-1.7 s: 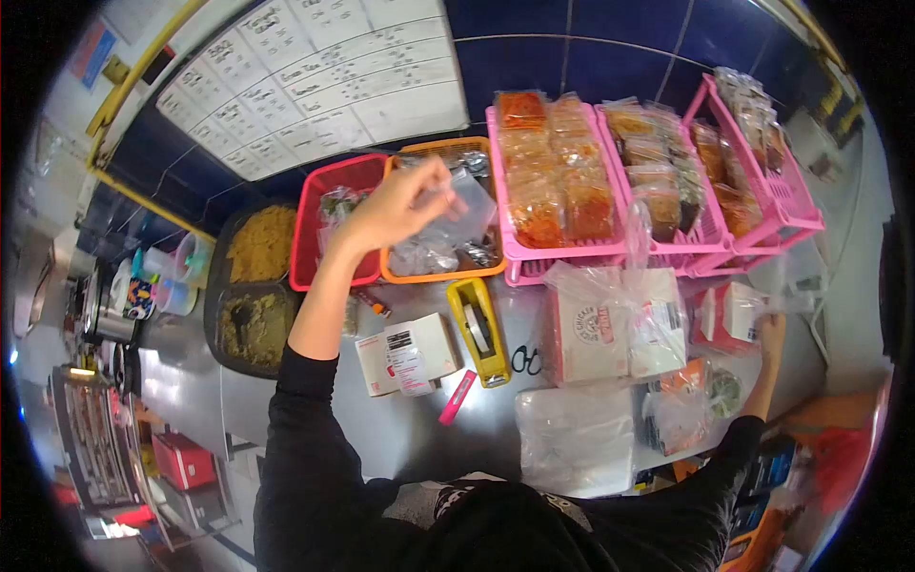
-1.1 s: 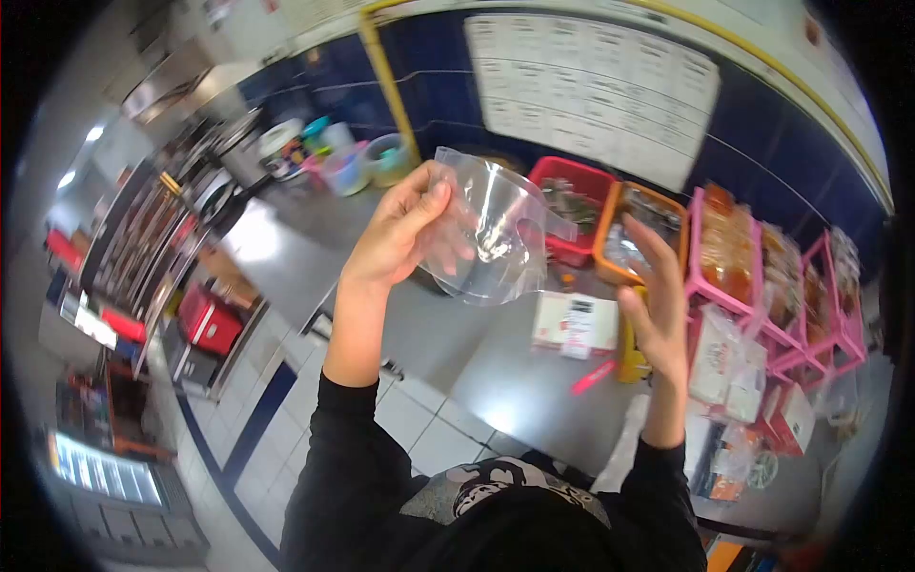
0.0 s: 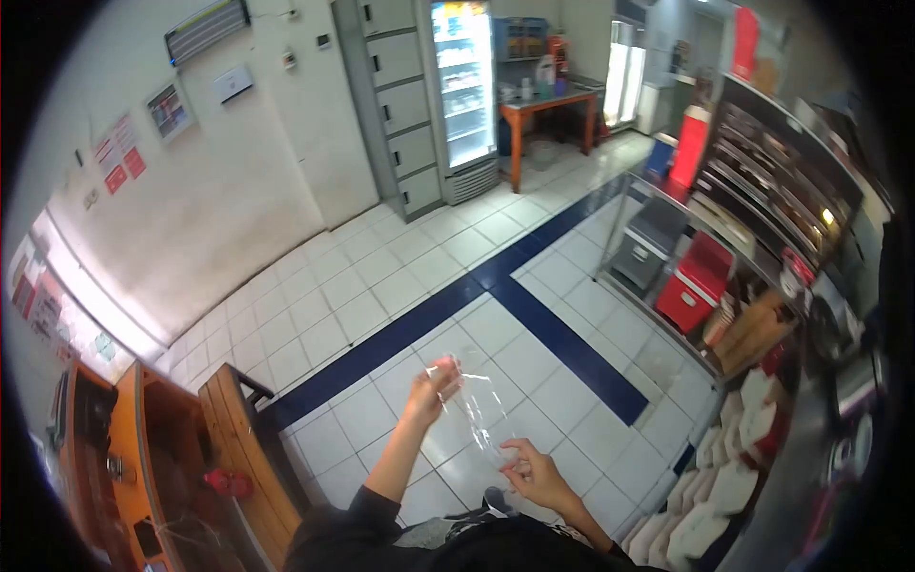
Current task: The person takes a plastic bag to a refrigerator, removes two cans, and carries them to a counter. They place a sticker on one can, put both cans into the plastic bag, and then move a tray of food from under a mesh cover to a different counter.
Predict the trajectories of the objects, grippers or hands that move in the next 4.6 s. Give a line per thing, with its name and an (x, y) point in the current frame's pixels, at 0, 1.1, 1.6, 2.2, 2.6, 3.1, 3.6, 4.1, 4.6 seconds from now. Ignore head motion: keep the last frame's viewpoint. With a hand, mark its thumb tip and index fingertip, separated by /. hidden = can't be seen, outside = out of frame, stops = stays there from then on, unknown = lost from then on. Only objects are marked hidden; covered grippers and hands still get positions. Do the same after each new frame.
clear plastic bag: (480, 415) (503, 134) (469, 94) (442, 86) (426, 87) (426, 90) (439, 97) (449, 80) (443, 79)
glass refrigerator door: (466, 86) (466, 86) (466, 86) (460, 67) (474, 67) (500, 72) (525, 89) stops
silver can with pink label: hidden hidden (468, 77) (468, 77) (468, 77) (468, 77) (472, 86) (486, 77) (464, 102)
left hand: (447, 365)/(450, 364) (495, 124)/(504, 132) (465, 99)/(465, 97) (437, 82)/(435, 88) (422, 86)/(423, 86) (425, 90)/(423, 89) (435, 97)/(435, 98) (448, 80)/(448, 80) (462, 62)/(459, 63)
right hand: (509, 472)/(505, 446) (507, 131)/(506, 129) (476, 85)/(477, 84) (432, 60)/(436, 58) (456, 59)/(458, 54) (471, 45)/(474, 42) (472, 80)/(471, 77) (486, 72)/(488, 73) (461, 95)/(459, 97)

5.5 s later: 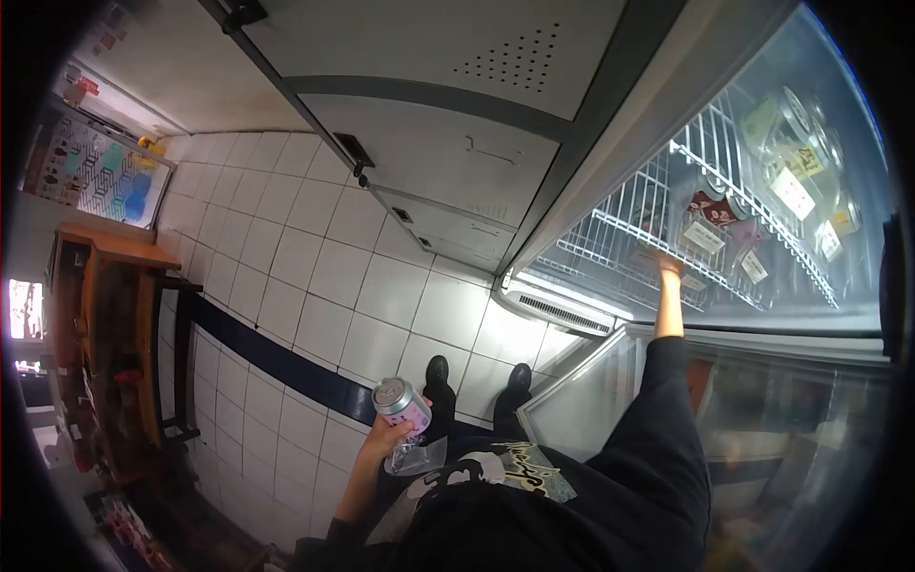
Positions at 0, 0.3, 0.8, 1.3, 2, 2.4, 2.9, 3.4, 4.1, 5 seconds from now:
clear plastic bag: (415, 458) (395, 460) (213, 490) (147, 510) (153, 536) (145, 543) (155, 558) (167, 564) (118, 512) (90, 477)
silver can with pink label: (402, 408) (378, 420) (193, 452) (144, 494) (157, 538) (146, 543) (156, 562) (166, 566) stops
silver can with pale green label: hidden (683, 279) (205, 363) (122, 451) (137, 526) (133, 517) (149, 542) (159, 555) stops
left hand: (413, 425)/(416, 397) (381, 436)/(387, 407) (178, 479)/(191, 439) (135, 507)/(137, 482) (151, 541)/(159, 541) (139, 541)/(145, 545) (148, 557)/(155, 564) (166, 563)/outside (119, 514)/(119, 515) (91, 478)/(92, 477)
right hand: (651, 229)/(672, 227) (679, 264)/(686, 275) (200, 369)/(205, 337) (109, 439)/(118, 449) (134, 529)/(135, 523) (132, 521)/(132, 515) (149, 545)/(146, 542) (161, 557)/(153, 554) (117, 512)/(116, 510) (87, 474)/(89, 474)

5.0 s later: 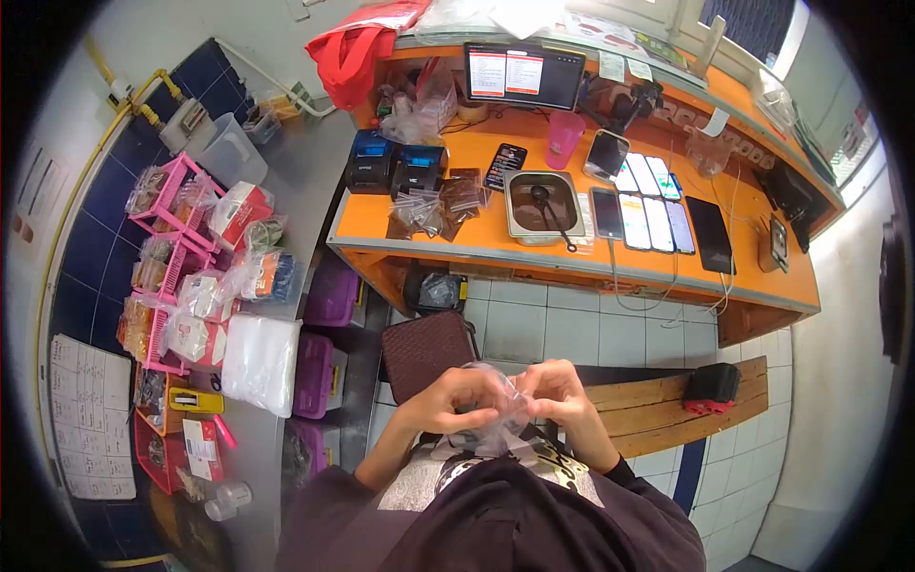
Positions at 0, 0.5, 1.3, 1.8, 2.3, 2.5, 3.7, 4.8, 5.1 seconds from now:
clear plastic bag: (500, 410) (488, 406) (478, 378) (451, 382) (456, 384) (466, 384) (366, 505) outside outside
left hand: (493, 415)/(496, 409) (461, 413)/(472, 409) (484, 424)/(489, 356) (459, 421)/(468, 359) (489, 420)/(471, 360) (498, 418)/(473, 358) (334, 491)/(362, 498) outside (237, 563)/(234, 566)
right hand: (535, 411)/(529, 408) (541, 398)/(534, 398) (489, 387)/(515, 368) (510, 385)/(520, 373) (510, 388)/(517, 379) (516, 388)/(524, 388) (435, 499)/(406, 488) (244, 524)/(222, 495) (221, 507)/(218, 481)

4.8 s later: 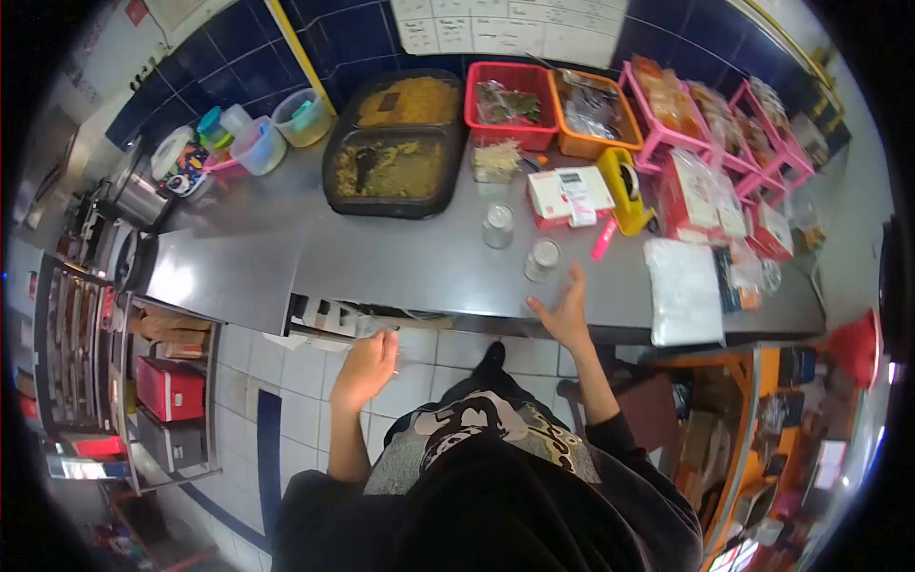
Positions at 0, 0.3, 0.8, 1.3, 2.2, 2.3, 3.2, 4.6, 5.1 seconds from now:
clear plastic bag: (375, 340) (393, 262) (566, 169) (517, 120) (530, 124) (530, 126) (534, 114) (520, 105) (521, 103)
silver can with pale green label: (542, 260) (535, 246) (530, 181) (516, 154) (529, 161) (529, 163) (535, 151) (548, 149) (550, 149)
left hand: (399, 334)/(392, 351) (449, 280)/(424, 259) (517, 195)/(536, 190) (532, 172)/(535, 170) (549, 192)/(536, 164) (549, 198)/(535, 168) (559, 182)/(544, 150) (565, 161)/(545, 127) (565, 178)/(543, 126)
right hand: (532, 301)/(569, 267) (527, 246)/(550, 234) (552, 189)/(559, 164) (548, 168)/(547, 145) (556, 167)/(562, 154) (557, 169)/(562, 156) (572, 165)/(571, 150) (584, 149)/(615, 134) (582, 151)/(608, 133)

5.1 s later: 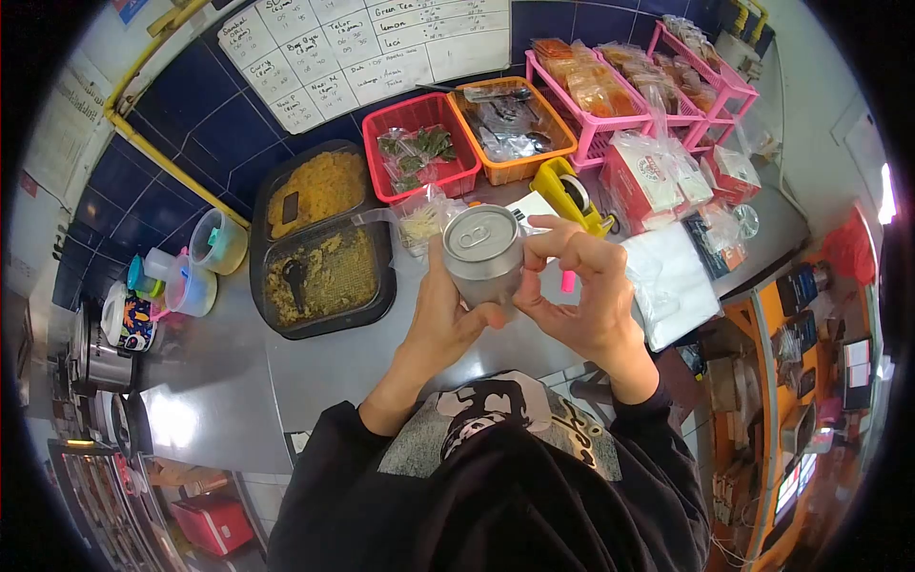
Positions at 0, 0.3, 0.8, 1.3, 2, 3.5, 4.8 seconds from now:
clear plastic bag: (426, 217) (452, 238) (439, 223) (436, 217) (412, 221) hidden (569, 303)
silver can with pale green label: (483, 257) (488, 271) (493, 269) (501, 264) (492, 250) (496, 263) (670, 323)
left hand: (515, 316)/(465, 228) (487, 281)/(487, 238) (507, 291)/(478, 230) (527, 291)/(481, 227) (526, 275)/(467, 216) (460, 250)/(504, 263) (545, 330)/(557, 334)
right hand: (527, 267)/(560, 255) (520, 322)/(530, 323) (543, 267)/(546, 254) (539, 272)/(544, 258) (539, 254)/(562, 230) (541, 289)/(543, 298) (684, 323)/(665, 292)

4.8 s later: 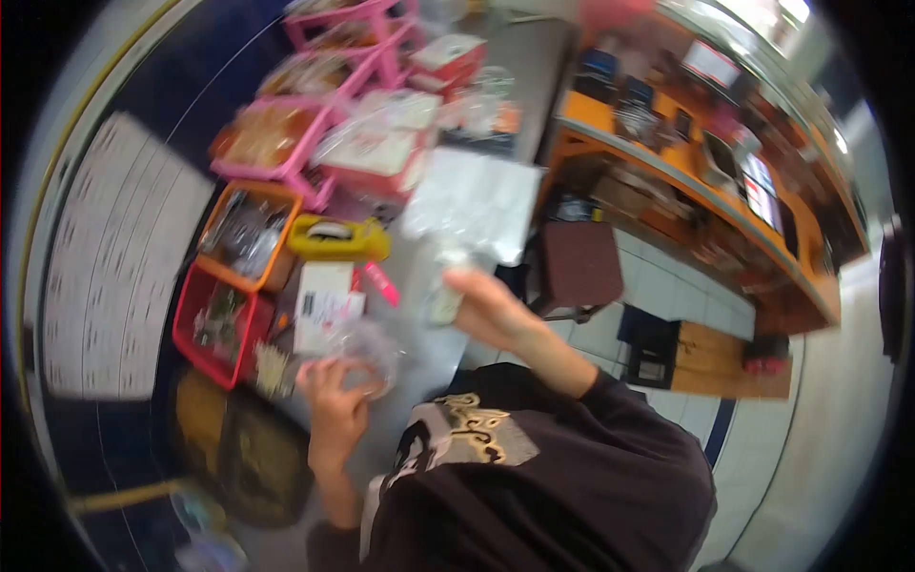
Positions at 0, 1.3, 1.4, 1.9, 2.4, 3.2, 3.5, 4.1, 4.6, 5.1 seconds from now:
clear plastic bag: (365, 355) (335, 380) (342, 357) (305, 346) (320, 347) (317, 401) (276, 481) (261, 495) stops
silver can with pink label: hidden hidden (332, 408) (332, 408) (332, 408) (332, 408) (332, 408) (297, 379) (247, 439) (218, 459)
silver can with pale green label: (449, 283) (328, 414) (335, 385) (272, 382) (239, 413) (247, 424) (269, 486) (282, 482) stops
left hand: (369, 393)/(380, 385) (297, 334)/(276, 315) (267, 342)/(285, 329) (284, 368)/(274, 339) (302, 385)/(272, 346) (286, 404)/(306, 370) (288, 470)/(291, 452) (277, 513)/(277, 512) (226, 482)/(223, 435) (232, 507)/(204, 456)
right hand: (456, 273)/(422, 260) (343, 356)/(331, 335) (344, 326)/(333, 307) (343, 329)/(334, 309) (325, 359)/(321, 298) (343, 368)/(329, 361) (340, 426)/(302, 382) (313, 404)/(288, 355) (270, 450)/(236, 428) (244, 466)/(214, 453)

